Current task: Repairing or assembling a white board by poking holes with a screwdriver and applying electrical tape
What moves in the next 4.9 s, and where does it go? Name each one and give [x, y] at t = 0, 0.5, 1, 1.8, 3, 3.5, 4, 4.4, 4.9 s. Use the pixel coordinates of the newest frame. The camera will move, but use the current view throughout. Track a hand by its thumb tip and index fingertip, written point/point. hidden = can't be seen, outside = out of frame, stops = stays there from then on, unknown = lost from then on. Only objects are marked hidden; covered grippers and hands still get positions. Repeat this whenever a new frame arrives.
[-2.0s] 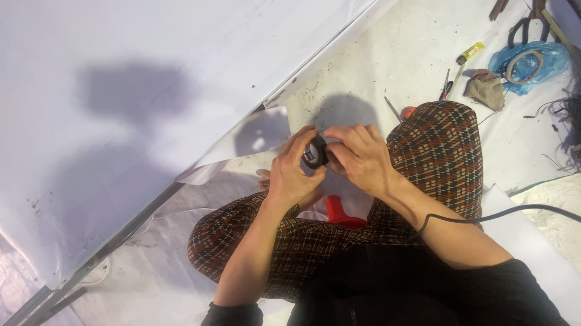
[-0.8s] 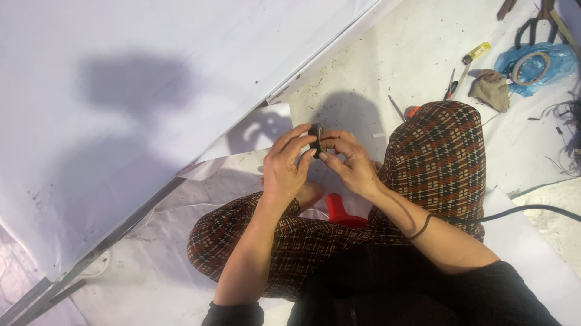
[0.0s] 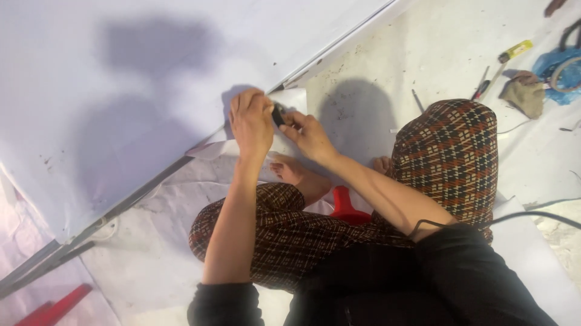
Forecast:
black electrical tape roll: [279, 116] [292, 95] [291, 98] [290, 112] [284, 96] [293, 105] [292, 107] [302, 98] [299, 118]
left hand: [273, 108]/[269, 109] [281, 87]/[277, 86] [280, 84]/[277, 84] [271, 97]/[274, 86] [270, 85]/[269, 90] [272, 87]/[270, 88] [274, 84]/[269, 81] [265, 95]/[275, 84] [281, 107]/[282, 98]
right hand: [280, 128]/[282, 123] [290, 110]/[295, 102] [289, 100]/[294, 101] [295, 122]/[293, 118] [282, 112]/[289, 92] [290, 123]/[292, 97] [288, 122]/[286, 93] [295, 116]/[299, 92] [301, 135]/[308, 105]

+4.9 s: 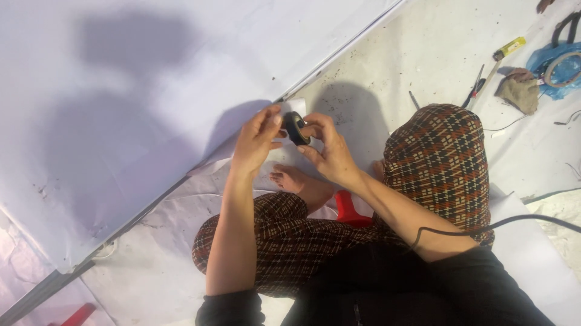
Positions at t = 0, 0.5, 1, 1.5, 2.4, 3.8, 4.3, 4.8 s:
black electrical tape roll: [295, 129] [314, 149] [348, 152] [492, 140] [477, 179] hidden hidden hidden
blue-handled screwdriver: [415, 101] [415, 101] [415, 101] [415, 101] [526, 45] [318, 100] [307, 86] [308, 87]
white sheet strip: [222, 154] [222, 154] [222, 154] [222, 154] [222, 154] [252, 136] [246, 137] [240, 140]
left hand: [278, 118]/[279, 108] [324, 165]/[313, 123] [328, 137]/[334, 129] [238, 146]/[231, 118] [138, 160]/[129, 146] [281, 124]/[269, 113] [278, 123]/[260, 103] [270, 113]/[266, 113]
right hand: [297, 145]/[304, 116] [317, 167]/[323, 146] [347, 172]/[356, 141] [456, 153]/[477, 142] [477, 68]/[515, 33] [301, 113]/[303, 93] [291, 97]/[295, 93] [295, 98]/[299, 96]

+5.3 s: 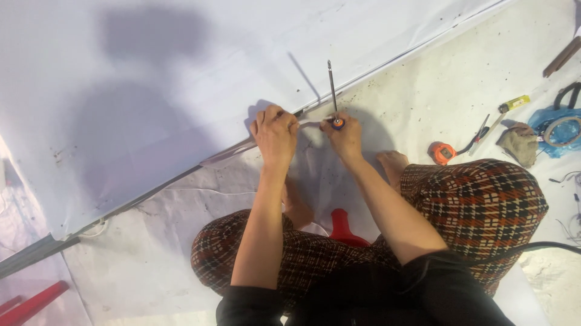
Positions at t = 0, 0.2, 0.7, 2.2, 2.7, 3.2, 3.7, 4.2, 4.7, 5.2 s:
blue-handled screwdriver: [337, 114] [335, 106] [332, 104] [328, 167] [326, 162] [326, 166] [326, 167] [326, 169] [328, 157] outside
left hand: [295, 126]/[294, 127] [294, 119]/[295, 122] [294, 117]/[296, 119] [301, 117]/[294, 104] [300, 117]/[293, 104] [297, 118]/[293, 104] [298, 117]/[292, 104] [298, 117]/[293, 103] [298, 115]/[291, 103] [310, 110]/[297, 100]
right hand: [321, 124]/[325, 121] [319, 117]/[324, 115] [319, 113]/[323, 111] [324, 184]/[327, 174] [326, 178]/[325, 163] [325, 179]/[322, 165] [324, 180]/[322, 166] [324, 178]/[319, 165] [333, 178]/[332, 160] [579, 219]/outside

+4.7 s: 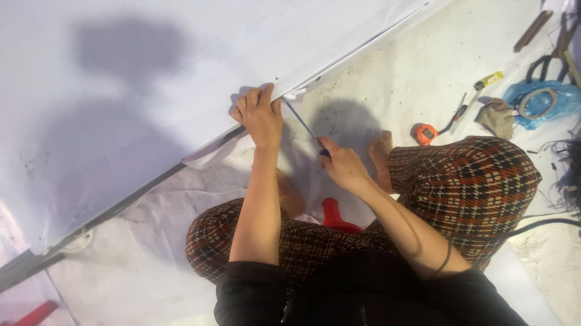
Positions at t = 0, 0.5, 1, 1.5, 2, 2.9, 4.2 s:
blue-handled screwdriver: [315, 139] outside [464, 174] [459, 143] [445, 130] [434, 126] [434, 126]
white sheet strip: [238, 139] [244, 138] [303, 109] [306, 112] [312, 106] [311, 104] [233, 154]
left hand: [281, 100]/[272, 87] [292, 92]/[278, 84] [307, 103]/[279, 91] [297, 101]/[275, 95] [295, 100]/[277, 92] [299, 105]/[287, 83] [216, 190]/[205, 179]
right hand: [322, 159]/[319, 141] [556, 166]/[570, 132] [447, 170]/[451, 173] [447, 144]/[448, 144] [433, 139]/[435, 141] [448, 126]/[449, 128] [302, 106]/[301, 94]

